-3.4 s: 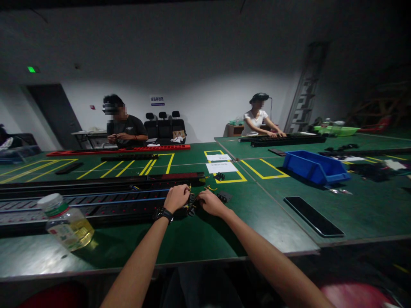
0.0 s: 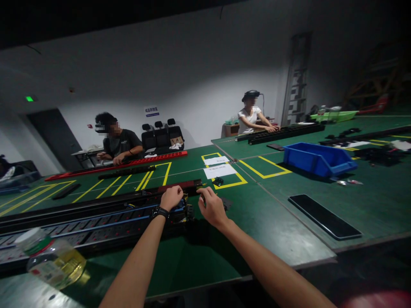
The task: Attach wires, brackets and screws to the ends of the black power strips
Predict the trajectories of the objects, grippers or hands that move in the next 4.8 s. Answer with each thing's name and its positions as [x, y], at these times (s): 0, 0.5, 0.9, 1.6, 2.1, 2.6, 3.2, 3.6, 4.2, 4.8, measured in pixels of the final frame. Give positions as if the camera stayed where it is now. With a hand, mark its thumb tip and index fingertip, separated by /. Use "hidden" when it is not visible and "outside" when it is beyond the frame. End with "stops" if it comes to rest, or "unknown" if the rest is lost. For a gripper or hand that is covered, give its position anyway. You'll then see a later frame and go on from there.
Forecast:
left hand: [181, 193]/[182, 194] [182, 194]/[185, 194] [190, 192]/[185, 193] [187, 191]/[186, 194] [185, 192]/[187, 193] stops
right hand: [202, 198]/[196, 192] [201, 199]/[195, 193] [202, 199]/[196, 193] [203, 199]/[197, 193] [203, 200]/[198, 194] [203, 200]/[198, 195] [203, 209]/[198, 207] [203, 213]/[199, 211] stops

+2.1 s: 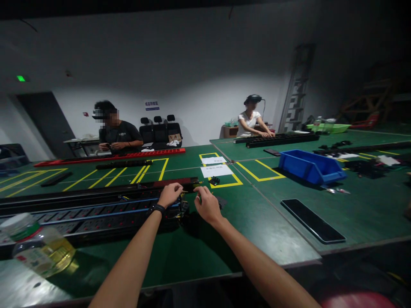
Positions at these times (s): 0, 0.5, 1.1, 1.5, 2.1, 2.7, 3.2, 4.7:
right hand: [198, 197]/[194, 191] [199, 198]/[194, 192] [198, 207]/[193, 205] [198, 210]/[194, 208] stops

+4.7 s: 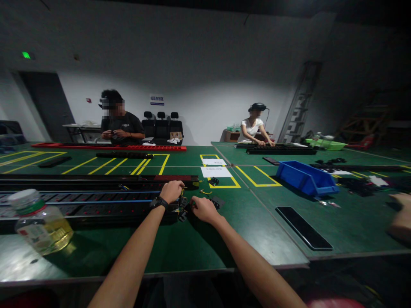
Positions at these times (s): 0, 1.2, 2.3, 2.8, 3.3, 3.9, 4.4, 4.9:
right hand: [195, 207]/[191, 205] [203, 195]/[202, 192] [199, 197]/[199, 198] [194, 200]/[199, 204] [194, 202]/[197, 203] [196, 200]/[197, 201] [204, 196]/[203, 198] [201, 200]/[200, 203]

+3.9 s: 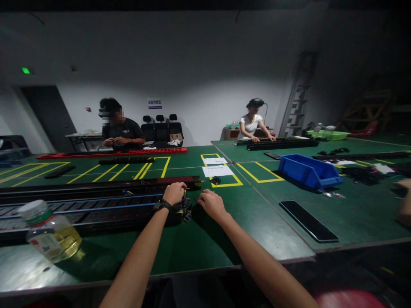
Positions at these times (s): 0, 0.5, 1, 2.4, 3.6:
right hand: [199, 200]/[201, 201] [206, 196]/[206, 198] [204, 200]/[203, 203] [196, 202]/[192, 197] [200, 204]/[190, 198]

